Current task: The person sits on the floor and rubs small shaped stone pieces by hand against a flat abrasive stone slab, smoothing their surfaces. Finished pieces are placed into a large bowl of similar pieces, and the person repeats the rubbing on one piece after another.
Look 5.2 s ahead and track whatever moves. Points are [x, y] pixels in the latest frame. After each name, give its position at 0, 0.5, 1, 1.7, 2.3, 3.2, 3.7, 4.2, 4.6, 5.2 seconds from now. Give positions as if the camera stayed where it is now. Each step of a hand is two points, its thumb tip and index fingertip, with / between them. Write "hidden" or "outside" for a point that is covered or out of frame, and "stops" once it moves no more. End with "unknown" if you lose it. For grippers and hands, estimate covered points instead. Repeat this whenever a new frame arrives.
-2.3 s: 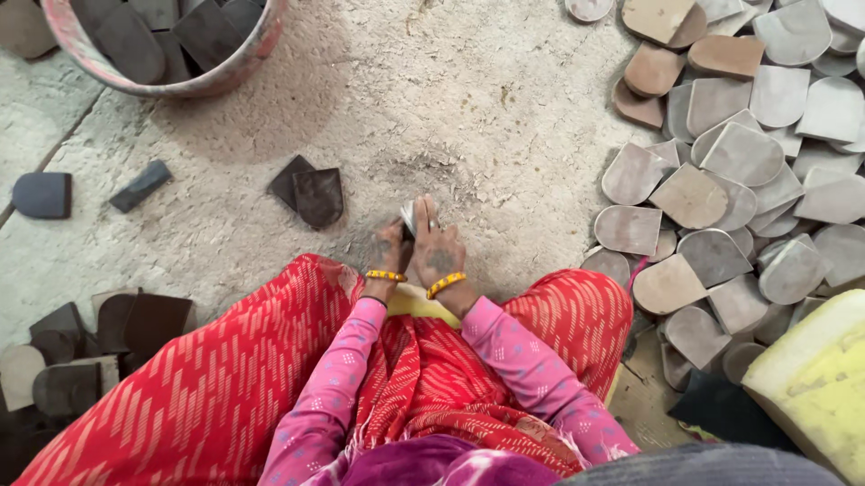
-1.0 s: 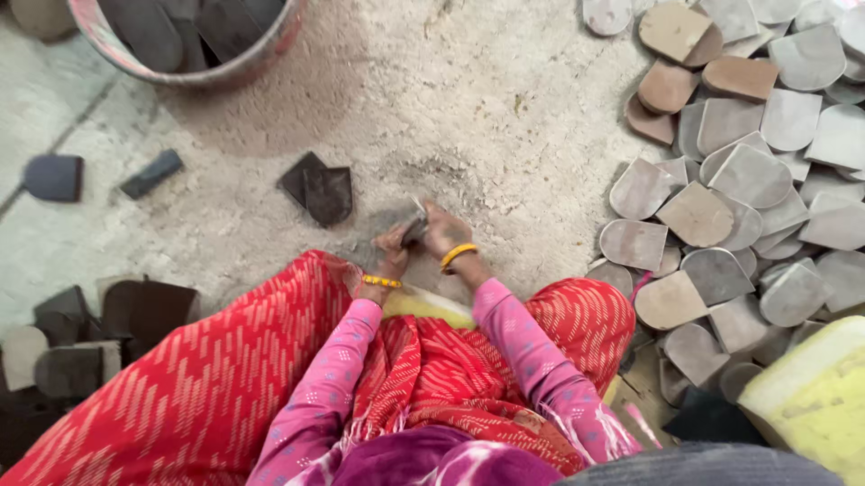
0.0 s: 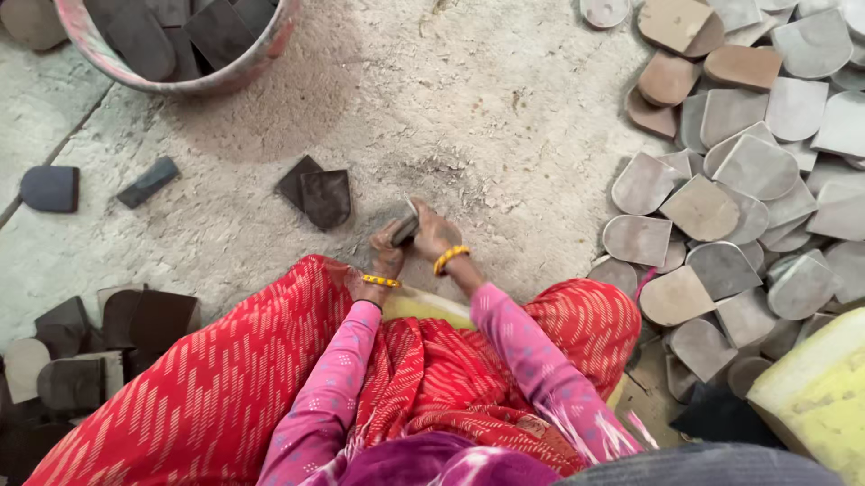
dark arch-shaped stone piece: [403, 231] [407, 226] [397, 235] [396, 230] [374, 188] hidden hidden hidden hidden hidden
dark arch-shaped stone piece: [326, 198] [326, 198] [326, 198] [326, 198] [326, 198] [344, 197] [430, 211] [436, 208] [435, 209] [442, 198]
small gray abrasive piece: [412, 209] [424, 207] [398, 207] [404, 205] [438, 199] [441, 191] [434, 192] [446, 182] [443, 180] [417, 204]
left hand: [418, 224]/[415, 200] [425, 221]/[421, 199] [407, 216]/[406, 204] [407, 223]/[411, 200] [374, 184]/[342, 169] [357, 202]/[314, 177] [439, 204]/[433, 186] [434, 210]/[429, 190] [426, 201]/[430, 185] [424, 198]/[428, 192]
right hand: [415, 223]/[410, 190] [427, 217]/[413, 177] [413, 223]/[404, 181] [420, 224]/[409, 183] [443, 211]/[435, 171] [433, 196]/[438, 167] [446, 209]/[440, 178] [459, 205]/[447, 169] [445, 213]/[438, 178] [435, 211]/[422, 172]

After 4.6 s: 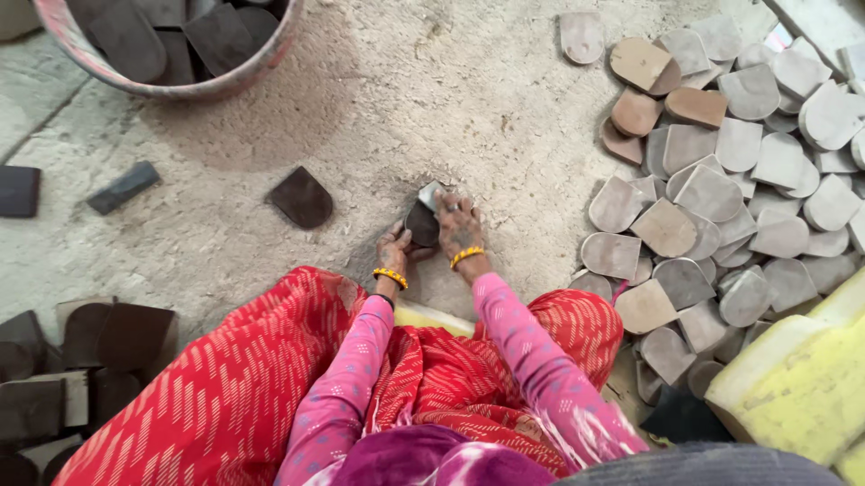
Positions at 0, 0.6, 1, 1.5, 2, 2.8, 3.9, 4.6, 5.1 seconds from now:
small gray abrasive piece: [432, 196] [407, 218] [414, 194] [412, 219] [407, 225] [412, 232] [447, 218] [460, 204] [439, 199]
left hand: [416, 215]/[419, 200] [414, 213]/[416, 206] [421, 211]/[417, 214] [417, 214]/[418, 209] [421, 215]/[422, 222] [427, 229]/[426, 227] [427, 218]/[424, 192] stops
right hand: [434, 228]/[427, 193] [424, 225]/[412, 187] [422, 224]/[415, 187] [428, 225]/[420, 190] [421, 230]/[410, 199] [430, 236]/[420, 200] [443, 240]/[452, 207] [452, 228]/[458, 209] [437, 208]/[440, 180]

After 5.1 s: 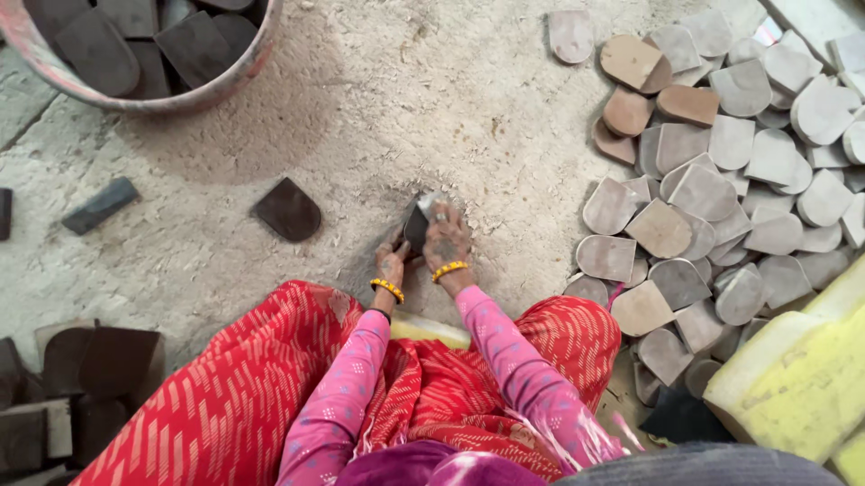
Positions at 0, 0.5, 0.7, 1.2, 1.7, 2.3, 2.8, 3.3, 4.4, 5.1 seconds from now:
right hand: [429, 214]/[431, 186] [450, 225]/[452, 190] [431, 214]/[434, 184] [442, 225]/[445, 185] [436, 228]/[434, 190] [438, 222]/[432, 186] [440, 226]/[433, 189] [439, 231]/[432, 198] [446, 232]/[441, 192] [448, 221]/[447, 188]

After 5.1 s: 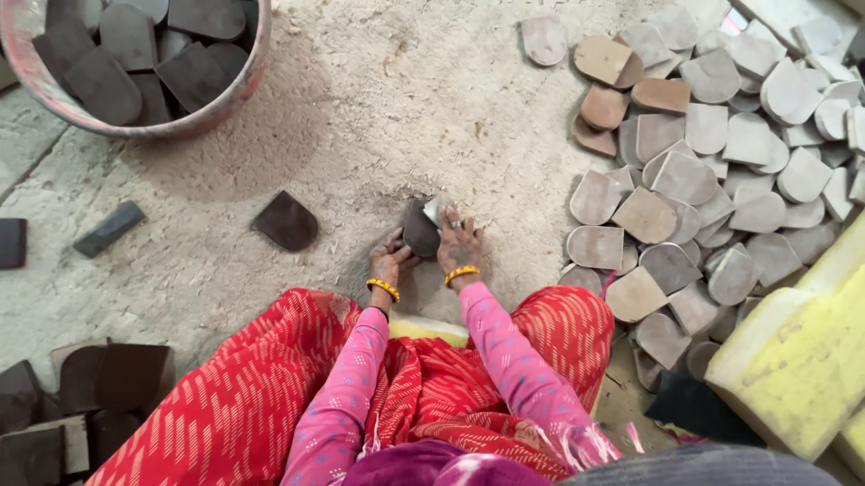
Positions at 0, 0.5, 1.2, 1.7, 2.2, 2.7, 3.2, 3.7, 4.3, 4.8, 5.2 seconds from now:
dark arch-shaped stone piece: [423, 228] [420, 230] [427, 230] [425, 227] [430, 238] [432, 263] [405, 240] stops
small gray abrasive piece: [437, 209] [417, 207] [411, 246] [417, 236] [478, 208] [474, 207] [417, 236] [403, 239] [408, 242] [408, 243] [408, 224]
left hand: [418, 234]/[410, 208] [418, 231]/[414, 205] [418, 234]/[413, 198] [417, 236]/[414, 202] [424, 235]/[412, 208] [438, 241]/[421, 228] [415, 235]/[404, 236] [418, 244]/[415, 229] [426, 247]/[422, 229] [415, 241]/[428, 234] [419, 244]/[421, 228]
right hand: [441, 224]/[438, 191] [423, 217]/[415, 185] [418, 252]/[411, 210] [428, 246]/[420, 204] [480, 191]/[494, 187] [475, 193]/[489, 183] [426, 251]/[413, 217] [407, 253]/[396, 221] [413, 249]/[399, 219] [411, 250]/[401, 217] [409, 239]/[404, 209]

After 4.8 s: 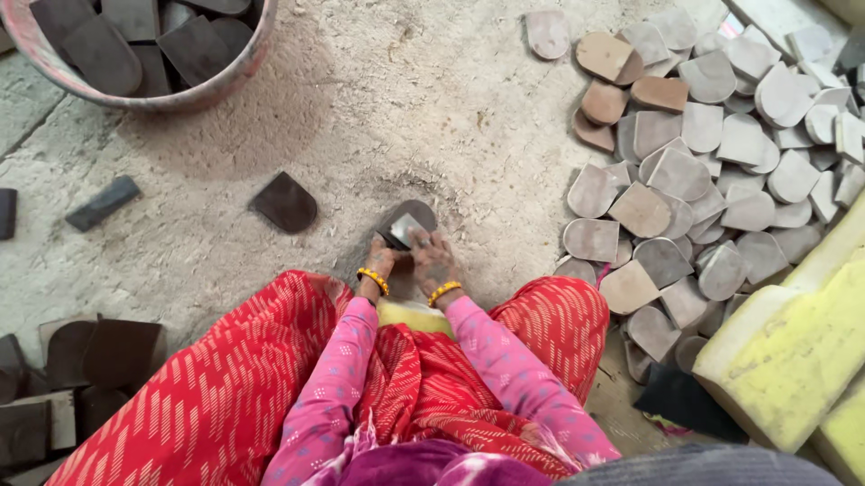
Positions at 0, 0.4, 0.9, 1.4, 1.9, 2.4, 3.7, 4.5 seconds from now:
small gray abrasive piece: [407, 229] [407, 211] [416, 219] [423, 231] [420, 236] [408, 221] [387, 220] [404, 209]
left hand: [413, 229]/[426, 222] [418, 231]/[420, 216] [424, 235]/[415, 210] [427, 236]/[415, 213] [425, 234]/[417, 213] [425, 236]/[419, 210] [417, 233]/[408, 211] [421, 225]/[418, 212]
right hand: [410, 237]/[401, 204] [408, 226]/[403, 196] [422, 236]/[415, 200] [424, 234]/[424, 204] [423, 242]/[423, 207] [416, 233]/[408, 202] [395, 232]/[383, 197] [413, 230]/[404, 198]

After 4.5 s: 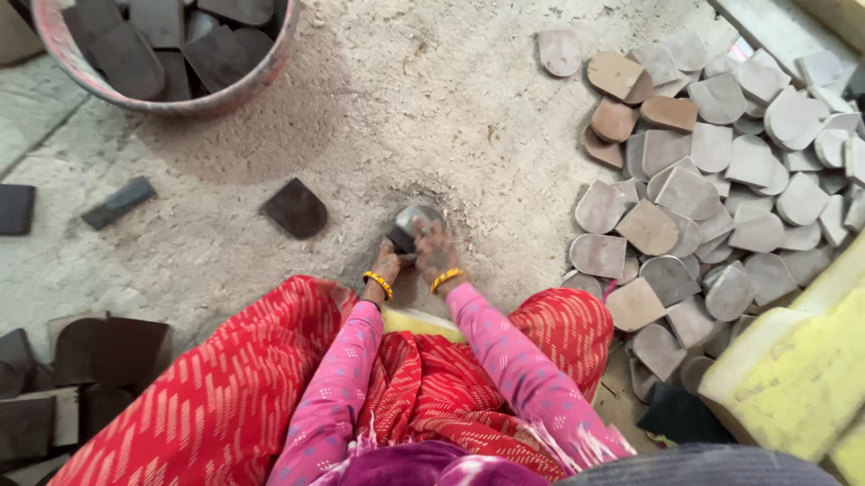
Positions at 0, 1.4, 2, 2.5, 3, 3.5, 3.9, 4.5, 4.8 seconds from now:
dark arch-shaped stone piece: [412, 231] [417, 232] [413, 232] [414, 232] [416, 229] [436, 237] [434, 241] [443, 241] [436, 257]
small gray abrasive piece: [412, 219] [411, 238] [423, 206] [434, 213] [445, 235] [456, 222] [440, 219] [448, 219] [438, 247]
left hand: [429, 235]/[426, 222] [430, 244]/[423, 219] [431, 246]/[425, 224] [432, 243]/[423, 216] [426, 235]/[425, 224] [441, 238]/[434, 220] [452, 225]/[460, 213] [446, 234]/[460, 210] [452, 224]/[458, 204]
right hand: [420, 240]/[412, 208] [421, 250]/[414, 218] [423, 233]/[415, 202] [434, 236]/[434, 207] [443, 252]/[452, 216] [444, 239]/[455, 195] [448, 237]/[445, 202] [450, 237]/[446, 196] [454, 251]/[449, 211]

